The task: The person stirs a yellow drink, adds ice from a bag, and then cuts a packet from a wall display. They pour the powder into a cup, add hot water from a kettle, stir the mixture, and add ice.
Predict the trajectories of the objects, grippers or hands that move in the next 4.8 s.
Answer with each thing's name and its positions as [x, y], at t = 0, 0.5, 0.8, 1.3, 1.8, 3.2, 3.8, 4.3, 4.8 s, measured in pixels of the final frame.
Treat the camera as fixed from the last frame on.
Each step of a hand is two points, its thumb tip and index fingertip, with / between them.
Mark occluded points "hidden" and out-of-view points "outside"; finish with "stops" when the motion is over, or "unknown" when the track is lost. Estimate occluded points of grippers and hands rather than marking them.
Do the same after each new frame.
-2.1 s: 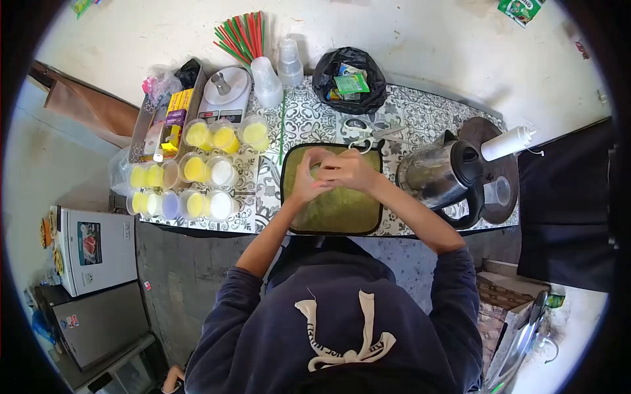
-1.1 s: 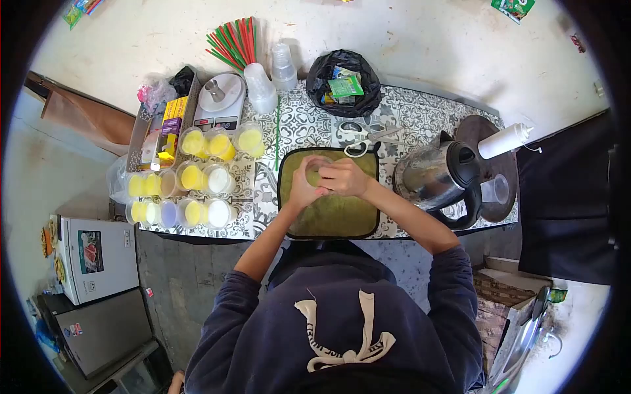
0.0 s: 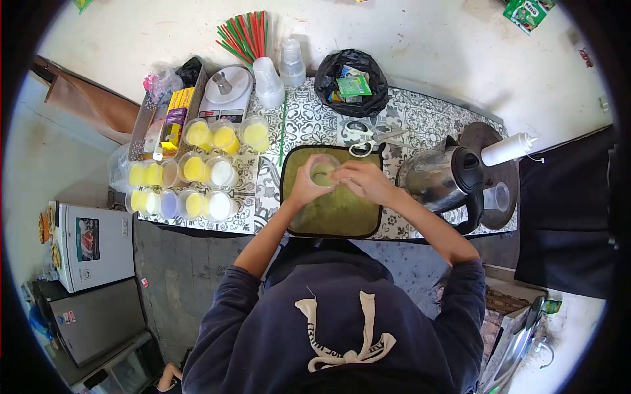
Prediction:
clear plastic cup of pale yellow drink: [322, 171] [323, 172] [321, 169] [319, 162] [322, 166] [327, 167] [303, 199] [197, 289] [132, 296]
metal spoon: [328, 174] [329, 176] [324, 165] [323, 162] [325, 168] [332, 171] [305, 208] [180, 295] [131, 282]
right hand: [343, 183]/[335, 176] [339, 180]/[331, 173] [338, 175]/[329, 168] [334, 170]/[325, 163] [336, 177]/[328, 169] [340, 179]/[334, 173] [327, 209]/[315, 205] [199, 302]/[189, 303] [135, 275]/[136, 271]

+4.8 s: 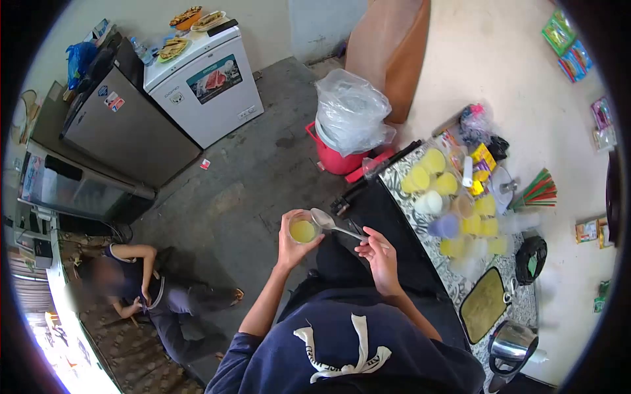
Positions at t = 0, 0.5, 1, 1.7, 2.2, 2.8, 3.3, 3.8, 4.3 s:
clear plastic cup of pale yellow drink: [303, 230] [292, 120] [312, 72] [331, 64] [326, 67] [334, 79] [340, 81] [336, 68] [333, 68]
metal spoon: [337, 227] [336, 122] [352, 99] [364, 108] [349, 110] [354, 92] [351, 76] [352, 107] [351, 103]
left hand: [323, 237]/[301, 211] [302, 126]/[294, 111] [318, 80]/[316, 67] [333, 71]/[336, 60] [328, 74]/[331, 64] [334, 85]/[339, 76] [340, 87]/[344, 78] [337, 73]/[340, 65] [334, 74]/[337, 66]
right hand: [373, 238]/[364, 229] [340, 135]/[338, 134] [351, 109]/[355, 109] [370, 111]/[369, 111] [353, 112]/[350, 113] [362, 97]/[359, 97] [355, 84]/[356, 81] [360, 112]/[357, 112] [359, 105]/[358, 109]

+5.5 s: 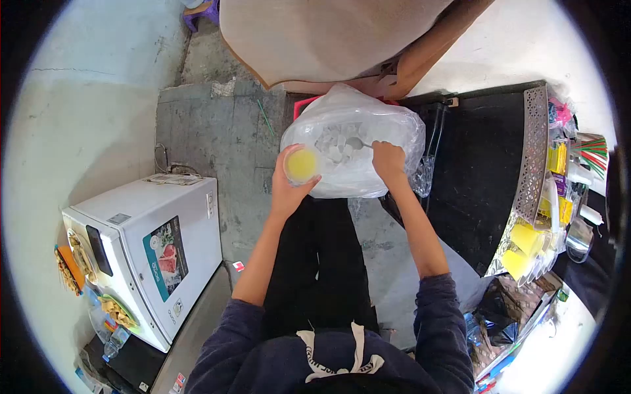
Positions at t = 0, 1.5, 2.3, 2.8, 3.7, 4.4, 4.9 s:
metal spoon: [361, 145] [352, 141] [356, 147] [333, 134] [357, 148] [366, 140] [352, 136]
right hand: [376, 151]/[376, 151] [366, 147]/[358, 145] [376, 160]/[373, 153] [334, 147]/[338, 145] [362, 148]/[356, 147] [382, 151]/[379, 149] [360, 143]/[355, 137]

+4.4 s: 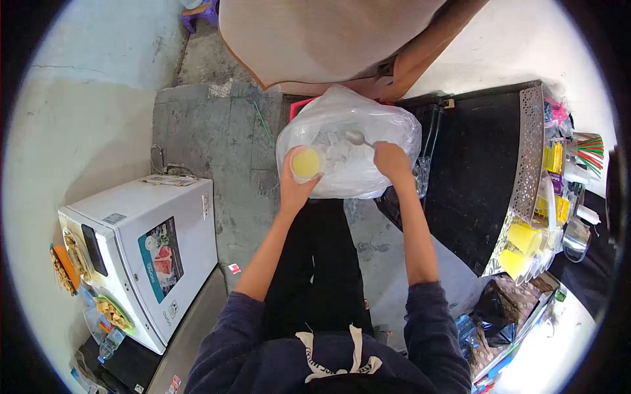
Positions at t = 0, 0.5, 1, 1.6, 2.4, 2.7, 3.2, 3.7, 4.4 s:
clear plastic cup of pale yellow drink: [306, 164] [307, 167] [307, 166] [319, 171] [447, 328] [475, 335] [524, 313] [563, 277] [563, 237]
metal spoon: [362, 140] [349, 137] [352, 140] [352, 161] [472, 321] [493, 334] [535, 306] [568, 264] [566, 220]
left hand: [321, 175]/[302, 148] [321, 179]/[303, 152] [321, 179]/[303, 150] [335, 189]/[317, 154] [440, 346]/[461, 326] [468, 349]/[485, 334] [519, 326]/[533, 311] [558, 289]/[575, 267] [560, 246]/[573, 233]
right hand: [378, 151]/[375, 149] [356, 144]/[351, 137] [360, 139]/[355, 137] [380, 197]/[378, 183] [472, 344]/[472, 338] [482, 355]/[482, 352] [527, 320]/[526, 319] [563, 280]/[562, 280] [563, 241]/[564, 236]

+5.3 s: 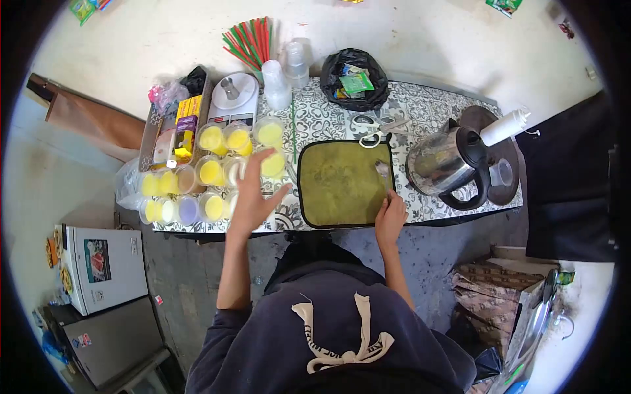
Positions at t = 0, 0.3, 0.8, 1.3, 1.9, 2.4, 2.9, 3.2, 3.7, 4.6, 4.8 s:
white-handled scissors: [377, 131] [377, 131] [371, 130] [341, 164] [274, 167] [214, 58] outside outside hidden hidden hidden
blue drink powder packet: outside outside outside outside outside outside outside [89, 6] [86, 12] [91, 9] [91, 9]
left hand: [291, 189]/[271, 151] [347, 207]/[348, 182] [349, 191]/[352, 176] [341, 171]/[354, 162] [268, 212]/[247, 165] [86, 65]/[78, 51] unknown
right hand: [386, 201]/[392, 192] [386, 192]/[396, 184] [369, 138]/[364, 130] [348, 192]/[345, 187] [262, 201]/[256, 188] [193, 95]/[193, 88] [152, 1]/outside outside outside outside outside

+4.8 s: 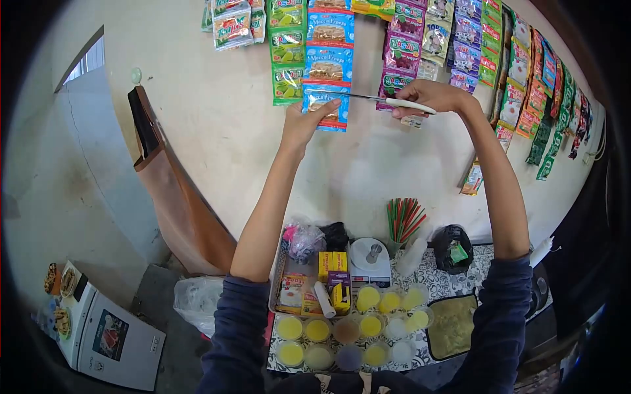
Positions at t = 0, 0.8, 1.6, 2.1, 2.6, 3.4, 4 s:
white-handled scissors: [383, 100] [365, 100] [362, 98] [385, 102] [504, 256] [462, 285] [461, 283]
blue drink powder packet: [326, 109] [326, 110] [334, 111] [345, 122] [459, 248] [451, 342] [445, 294]
left hand: [338, 101]/[330, 100] [337, 103]/[331, 99] [346, 105]/[339, 100] [360, 113]/[350, 109] [475, 246]/[470, 242] [459, 338]/[456, 338] [450, 292]/[451, 287]
right hand: [394, 118]/[414, 118] [372, 117]/[397, 118] [371, 114]/[401, 116] [384, 121]/[410, 121] [503, 276]/[506, 272] [469, 287]/[467, 281] [453, 270]/[453, 263]

